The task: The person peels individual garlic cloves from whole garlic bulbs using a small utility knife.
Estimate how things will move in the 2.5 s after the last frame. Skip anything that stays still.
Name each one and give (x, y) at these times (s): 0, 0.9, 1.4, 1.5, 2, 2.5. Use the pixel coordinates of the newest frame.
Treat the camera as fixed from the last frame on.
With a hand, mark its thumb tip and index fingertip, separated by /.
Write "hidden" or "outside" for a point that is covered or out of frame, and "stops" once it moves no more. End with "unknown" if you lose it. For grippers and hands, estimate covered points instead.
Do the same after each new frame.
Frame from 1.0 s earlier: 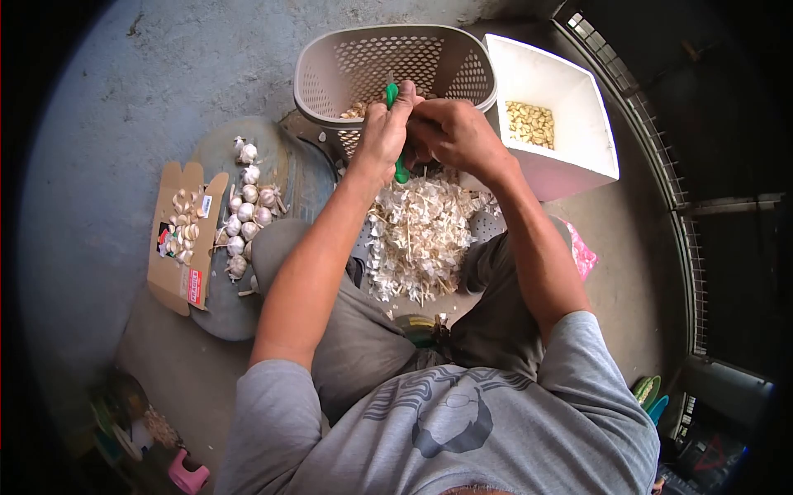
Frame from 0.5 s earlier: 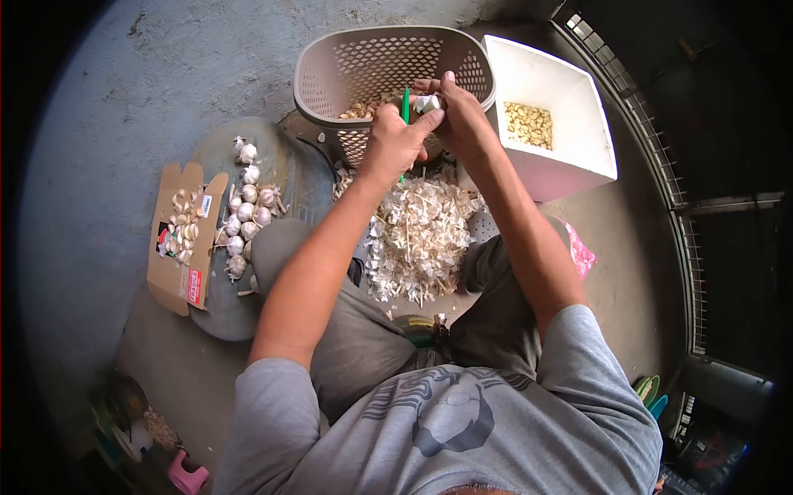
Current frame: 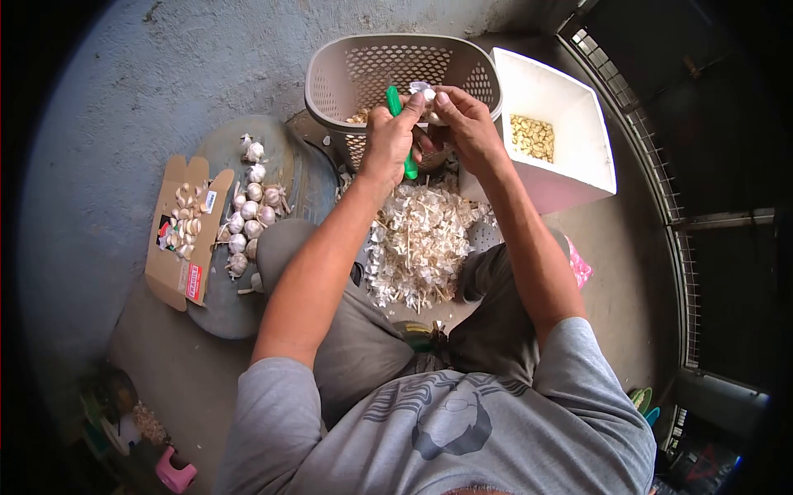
green utility knife: (401, 131) (399, 136) (397, 134) (391, 128) (384, 128) (396, 137)
white garlic bulb: (425, 101) (418, 115) (417, 119) (408, 109) (403, 109) (411, 120)
garlic clove: hidden hidden hidden (429, 108) (416, 58) hidden
left hand: (423, 95)/(430, 105) (413, 84)/(418, 107) (410, 90)/(415, 109) (398, 82)/(403, 98) (397, 79)/(401, 94) (414, 87)/(417, 105)
right hand: (441, 93)/(425, 96) (413, 117)/(419, 115) (433, 93)/(421, 104) (438, 93)/(421, 104) (449, 90)/(451, 75) (417, 110)/(425, 113)

